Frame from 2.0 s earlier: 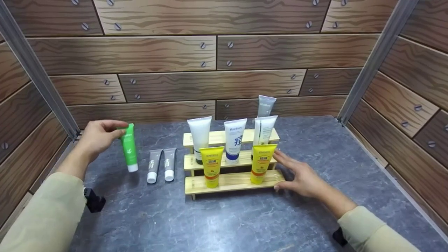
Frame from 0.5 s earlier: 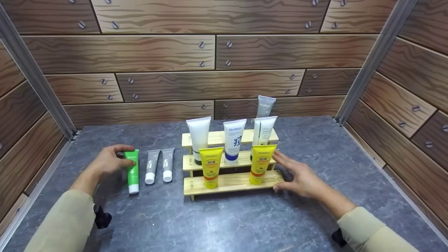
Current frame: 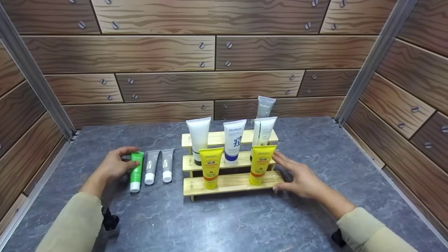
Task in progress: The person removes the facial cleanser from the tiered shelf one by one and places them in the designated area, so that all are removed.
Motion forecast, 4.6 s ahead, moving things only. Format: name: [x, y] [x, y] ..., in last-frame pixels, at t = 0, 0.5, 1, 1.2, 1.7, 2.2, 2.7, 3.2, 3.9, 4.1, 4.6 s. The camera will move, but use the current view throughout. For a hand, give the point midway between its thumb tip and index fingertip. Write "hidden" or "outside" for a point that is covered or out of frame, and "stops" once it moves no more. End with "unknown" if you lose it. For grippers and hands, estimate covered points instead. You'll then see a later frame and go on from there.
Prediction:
left hand: [149, 158] [147, 160] [147, 164] [147, 163] [148, 162] [148, 162] [148, 162] [143, 160] [143, 141] [148, 132] [173, 112]

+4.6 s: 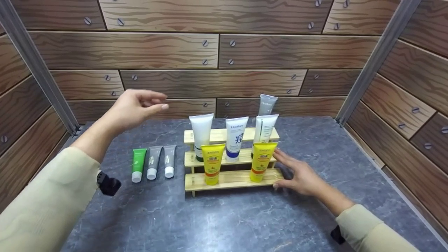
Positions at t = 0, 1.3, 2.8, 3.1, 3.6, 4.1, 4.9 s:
gray tube with white cap: [265, 110] [265, 110] [266, 111] [266, 110] [263, 104] [254, 91] [210, 73]
left hand: [177, 108] [269, 93] [275, 109] [274, 108] [271, 96] [264, 81] [219, 61]

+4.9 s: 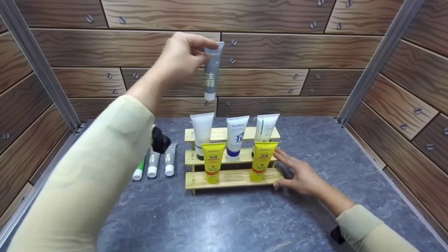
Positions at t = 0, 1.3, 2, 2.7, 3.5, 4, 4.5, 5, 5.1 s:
gray tube with white cap: [211, 71] [143, 110] [131, 126] [116, 140] [119, 156] [121, 161] [124, 163] stops
left hand: [220, 60] [150, 96] [139, 110] [127, 127] [131, 143] [132, 148] [137, 152] stops

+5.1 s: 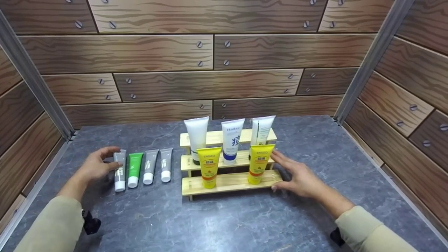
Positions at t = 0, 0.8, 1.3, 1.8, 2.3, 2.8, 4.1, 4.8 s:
left hand: [131, 158] [130, 162] [130, 163] [130, 162] [128, 162] [125, 162] [159, 141] [189, 139]

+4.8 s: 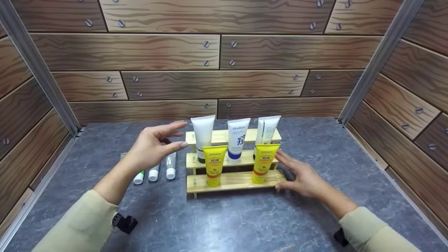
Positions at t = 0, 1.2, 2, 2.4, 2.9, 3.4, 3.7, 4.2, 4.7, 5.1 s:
white tube with dark green cap: [203, 138] [203, 137] [202, 137] [198, 138] [177, 136] [153, 137] [138, 139] [114, 143] [102, 145] [98, 152]
left hand: [195, 137] [212, 136] [210, 130] [205, 127] [185, 125] [162, 126] [148, 127] [125, 129] [114, 131] [112, 137]

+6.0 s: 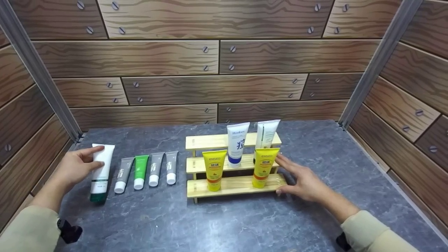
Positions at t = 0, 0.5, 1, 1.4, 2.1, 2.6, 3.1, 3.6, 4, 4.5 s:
left hand: [115, 157] [116, 158] [118, 161] [118, 164] [118, 166] [116, 169] [112, 170] [115, 158] [134, 145] [177, 135]

